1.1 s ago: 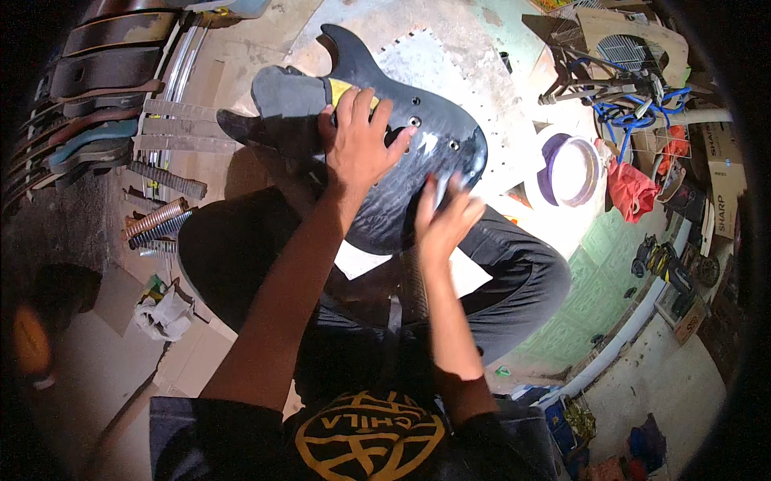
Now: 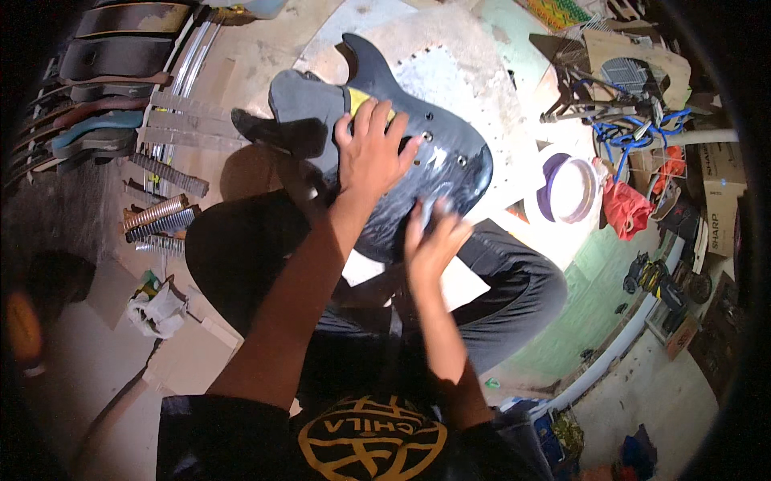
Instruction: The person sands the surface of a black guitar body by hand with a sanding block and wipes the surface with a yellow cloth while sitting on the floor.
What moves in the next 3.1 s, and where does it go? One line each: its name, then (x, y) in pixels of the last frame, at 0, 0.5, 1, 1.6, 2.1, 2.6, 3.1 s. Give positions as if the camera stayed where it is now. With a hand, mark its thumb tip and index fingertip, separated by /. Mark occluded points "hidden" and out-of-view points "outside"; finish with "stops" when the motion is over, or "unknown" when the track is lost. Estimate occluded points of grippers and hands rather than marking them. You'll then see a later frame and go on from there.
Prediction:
black guitar body: (395, 166) (398, 166) (400, 169) (428, 188) stops
yellow and grey cloth: (318, 101) (319, 99) (318, 102) (350, 99) (458, 154) (407, 230) (380, 210)
sanding block with sandpaper: (431, 210) (476, 175) (440, 213) (560, 221) (560, 213) stops
left hand: (415, 140)/(403, 116) (414, 141)/(403, 116) (406, 138)/(398, 115) (367, 111)/(353, 82) (451, 186)/(479, 159) (395, 245)/(408, 241) (394, 224)/(392, 192)
right hand: (421, 210)/(443, 199) (465, 169)/(487, 171) (432, 203)/(455, 200) (557, 221)/(571, 215) (559, 213)/(571, 208) (553, 213)/(565, 205) (559, 215)/(567, 205)

